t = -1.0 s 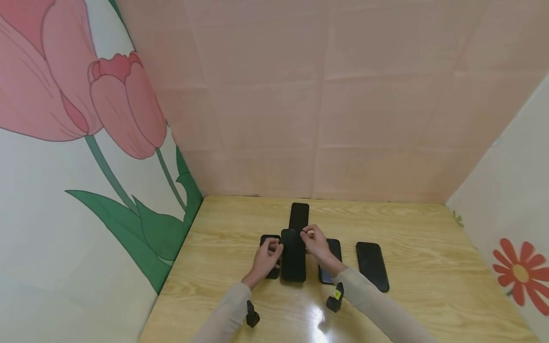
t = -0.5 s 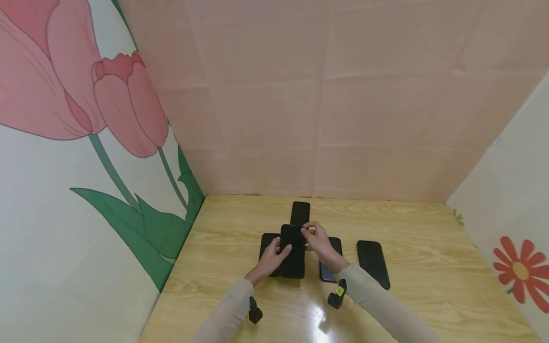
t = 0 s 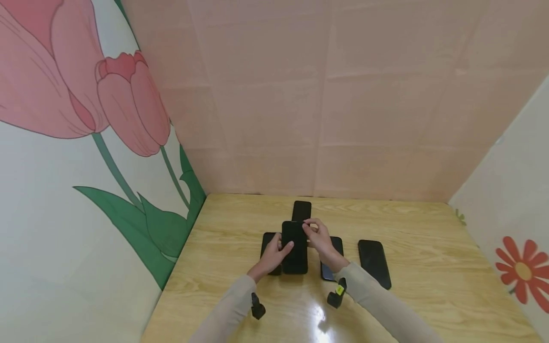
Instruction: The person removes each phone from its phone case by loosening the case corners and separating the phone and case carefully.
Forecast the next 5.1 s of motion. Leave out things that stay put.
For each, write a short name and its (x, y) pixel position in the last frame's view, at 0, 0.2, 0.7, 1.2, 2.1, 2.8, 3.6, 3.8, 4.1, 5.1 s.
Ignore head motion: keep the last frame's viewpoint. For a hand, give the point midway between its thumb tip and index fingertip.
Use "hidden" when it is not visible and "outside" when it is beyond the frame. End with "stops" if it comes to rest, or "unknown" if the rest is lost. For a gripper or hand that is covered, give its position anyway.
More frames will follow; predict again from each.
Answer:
left hand: (301, 242) (301, 242) (307, 238) (309, 239) (308, 236) (307, 238) (303, 241) (304, 241) (305, 242) (298, 231)
right hand: (315, 223) (314, 221) (315, 222) (323, 227) (323, 229) (319, 232) (316, 228) (317, 228) (317, 230) (317, 240)

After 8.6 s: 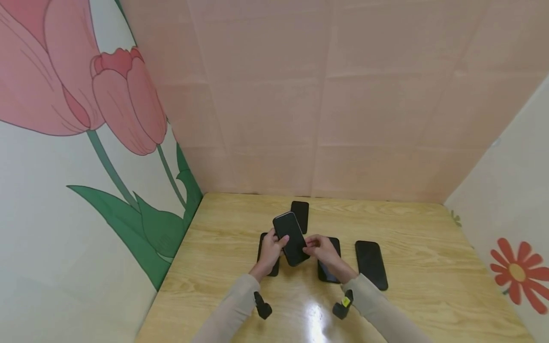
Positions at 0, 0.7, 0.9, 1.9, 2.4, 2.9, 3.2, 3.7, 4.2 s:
black smartphone: (291, 238) (292, 240) (292, 239) (297, 240) (302, 239) (308, 235) (312, 231) (321, 225) (327, 218)
black phone case: (291, 240) (291, 242) (291, 241) (294, 243) (288, 245) (291, 249) (292, 251) stops
right hand: (314, 246) (311, 246) (312, 245) (319, 248) (324, 246) (329, 243) (332, 240) (339, 233) (343, 224)

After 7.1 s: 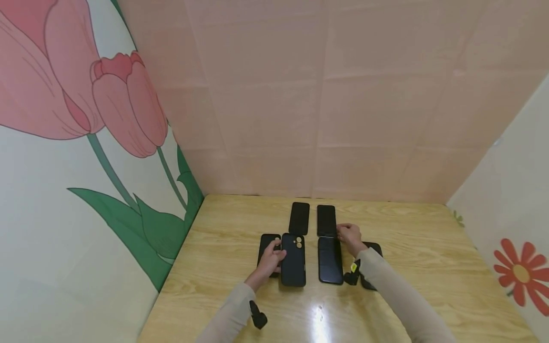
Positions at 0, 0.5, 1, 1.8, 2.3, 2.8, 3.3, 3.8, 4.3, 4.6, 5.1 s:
right hand: (349, 227) (349, 227) (349, 226) (346, 233) (349, 240) (357, 243) (365, 246) (368, 252) (369, 255) (364, 259) (354, 257)

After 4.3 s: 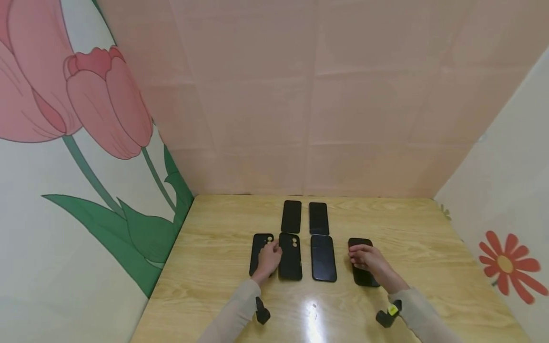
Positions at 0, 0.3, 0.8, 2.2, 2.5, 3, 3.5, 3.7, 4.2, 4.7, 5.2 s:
smartphone in black case: (323, 258) (323, 258) (323, 258) (323, 258) (323, 258) (324, 261) (324, 260) (323, 260) (324, 259) (319, 255) (310, 251)
left hand: (290, 243) (290, 244) (290, 243) (292, 248) (293, 249) (291, 250) (292, 250) (292, 250) (294, 249) (298, 248) (310, 248)
right hand: (361, 252) (357, 256) (347, 255) (337, 246) (337, 245) (338, 248) (339, 246) (341, 247) (343, 239) (337, 234) (330, 228)

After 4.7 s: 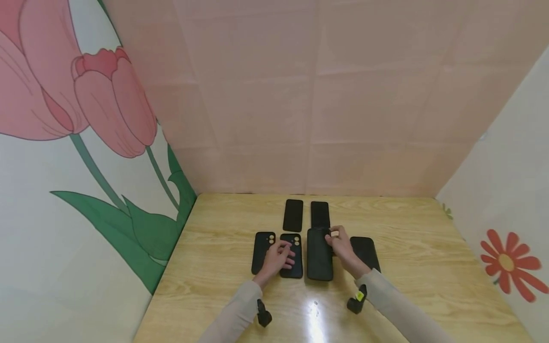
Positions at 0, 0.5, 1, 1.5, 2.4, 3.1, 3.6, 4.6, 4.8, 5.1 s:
smartphone in black case: (320, 253) (311, 249) (306, 247) (307, 245) (306, 248) (305, 250) (301, 249) (299, 245) (296, 244) (296, 241)
left hand: (300, 246) (311, 246) (314, 246) (317, 243) (317, 246) (316, 243) (311, 245) (308, 243) stops
right hand: (338, 232) (331, 227) (324, 225) (325, 223) (326, 227) (325, 231) (319, 229) (321, 235) (319, 238) (316, 242)

